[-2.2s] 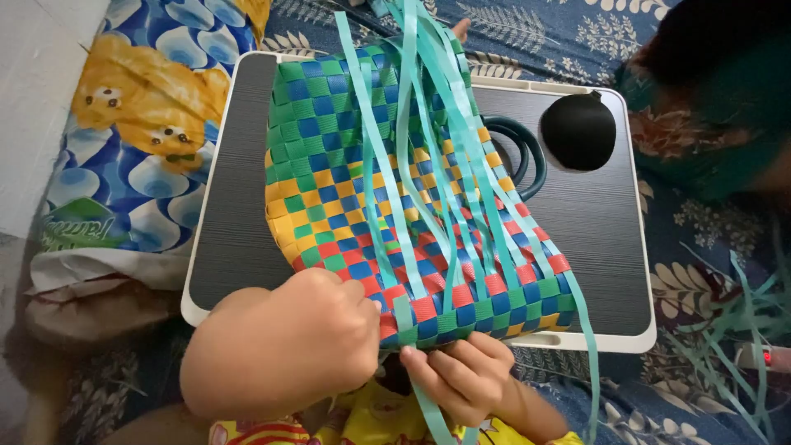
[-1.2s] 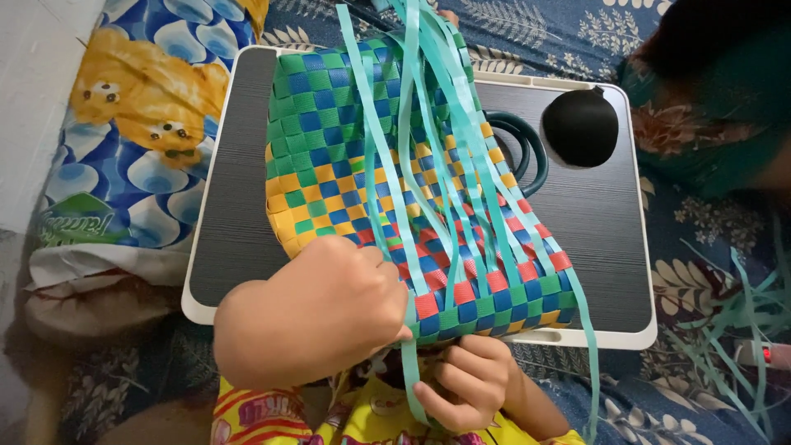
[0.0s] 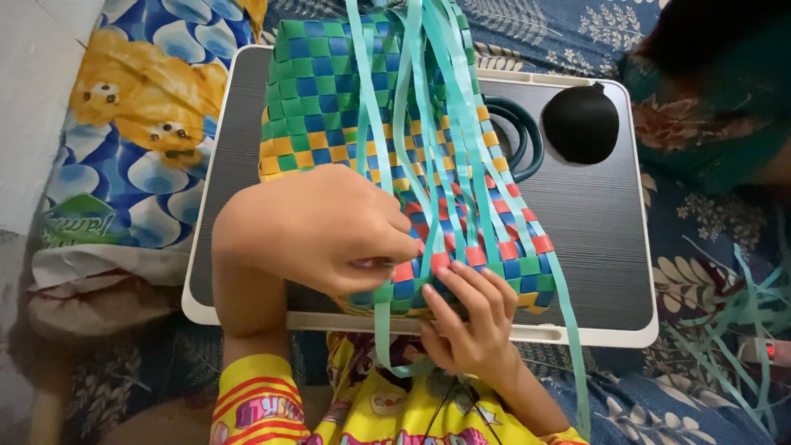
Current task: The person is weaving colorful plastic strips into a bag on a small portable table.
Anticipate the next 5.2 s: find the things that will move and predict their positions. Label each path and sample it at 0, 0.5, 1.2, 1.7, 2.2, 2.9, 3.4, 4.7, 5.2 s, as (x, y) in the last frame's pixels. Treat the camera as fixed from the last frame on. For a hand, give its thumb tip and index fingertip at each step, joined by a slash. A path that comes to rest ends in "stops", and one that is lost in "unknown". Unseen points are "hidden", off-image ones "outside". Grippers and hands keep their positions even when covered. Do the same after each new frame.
wide turquoise plastic strip: (382, 331) (383, 327) (363, 219) (379, 171) (378, 167) (378, 175) (372, 165) (392, 166) (383, 171)
left hand: (397, 264)/(359, 260) (391, 253)/(362, 256) (334, 102)/(301, 117) (322, 29)/(309, 48) (373, 189)/(334, 176) (391, 143)/(340, 157) (361, 49)/(342, 83) (393, 178)/(353, 179) (384, 130)/(352, 156)

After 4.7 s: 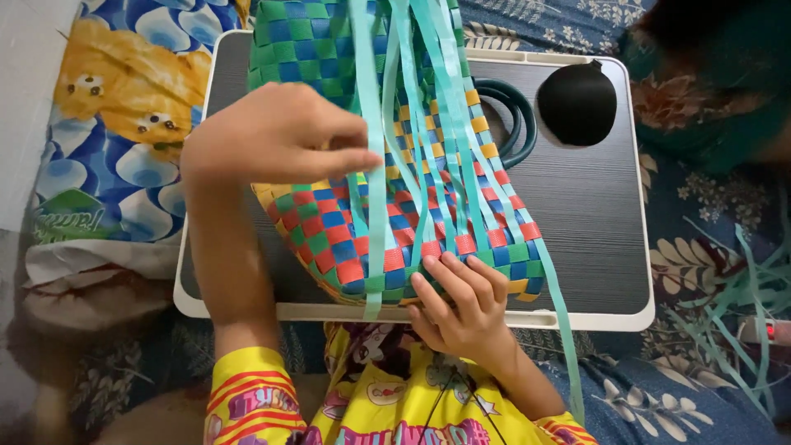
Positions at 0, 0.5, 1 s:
wide turquoise plastic strip: (374, 155) (363, 160) (356, 156)
left hand: (375, 168)/(335, 169) (362, 117)/(331, 145) (350, 77)/(320, 120)

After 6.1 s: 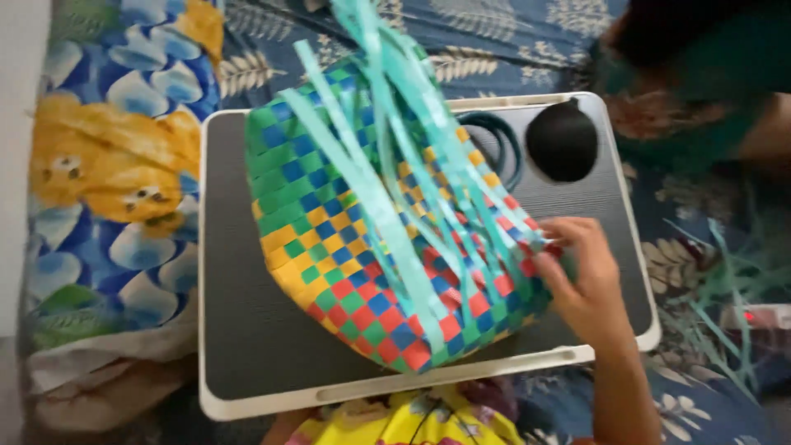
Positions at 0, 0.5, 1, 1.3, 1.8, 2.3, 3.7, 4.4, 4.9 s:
multicolored woven plastic bag: (383, 220) (382, 237) stops
round black pad: (561, 141) (561, 140) (569, 117) (668, 115) (540, 235) (497, 266) (492, 275) (488, 270) (465, 264)
right hand: (545, 257)/(547, 229) (586, 139)/(602, 111) (549, 133)/(570, 100) (734, 109)/(665, 56) (673, 167)/(643, 128) (496, 189)/(459, 189) (457, 187)/(445, 208) (516, 209)/(451, 223) (501, 305)/(452, 231)

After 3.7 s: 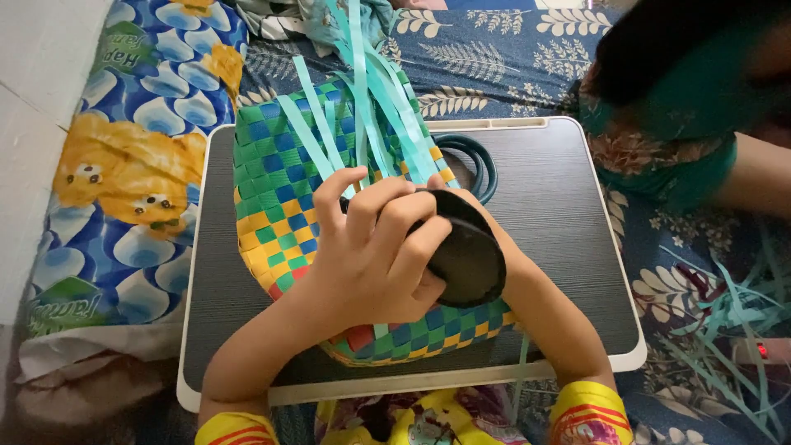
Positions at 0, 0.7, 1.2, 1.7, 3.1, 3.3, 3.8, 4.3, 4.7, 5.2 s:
round black pad: (457, 247) (449, 236) (426, 225) (437, 234) (455, 234) (451, 235) (523, 253) (486, 268) (464, 245) (459, 243)
left hand: (431, 247)/(441, 224) (431, 234)/(423, 239) (418, 289)/(435, 265) (449, 301)/(432, 261) (458, 330)/(476, 234) (457, 322)/(471, 237) (463, 335)/(483, 296) (416, 351)/(443, 252) (429, 257)/(407, 199) (408, 344)/(422, 206)
right hand: (431, 174)/(419, 193) (472, 179)/(422, 201) (455, 258)/(417, 199) (461, 254)/(423, 195) (442, 262)/(457, 198) (436, 253)/(450, 207) (529, 298)/(523, 186) (464, 291)/(539, 201) (525, 351)/(514, 203) (465, 255)/(513, 200)

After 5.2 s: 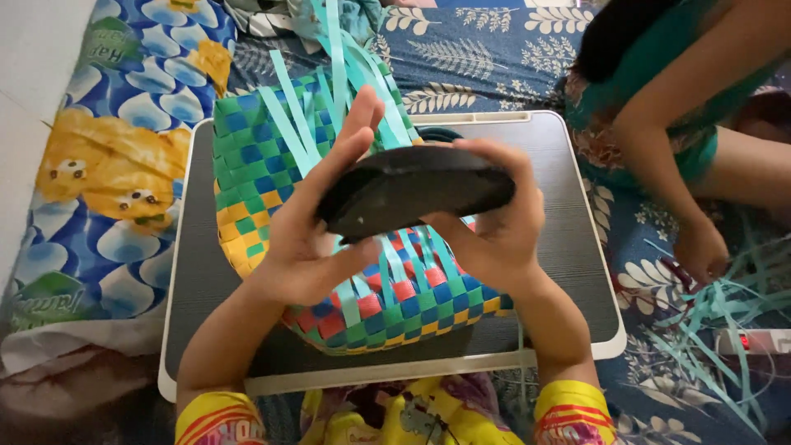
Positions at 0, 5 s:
round black pad: (417, 190) (498, 146)
right hand: (426, 206)/(470, 149) (640, 314)/(642, 323)

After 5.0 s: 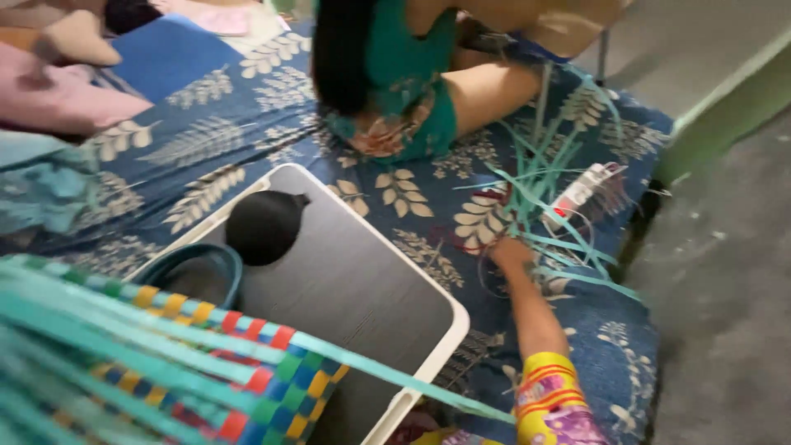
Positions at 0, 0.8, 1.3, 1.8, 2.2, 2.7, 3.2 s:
turquoise plastic strip: hidden hidden (515, 209) (316, 210) outside outside outside
right hand: (495, 245)/(503, 249) (501, 242)/(516, 247) (491, 234)/(507, 239) (374, 284)/(407, 310) outside outside (649, 194)/(616, 177)

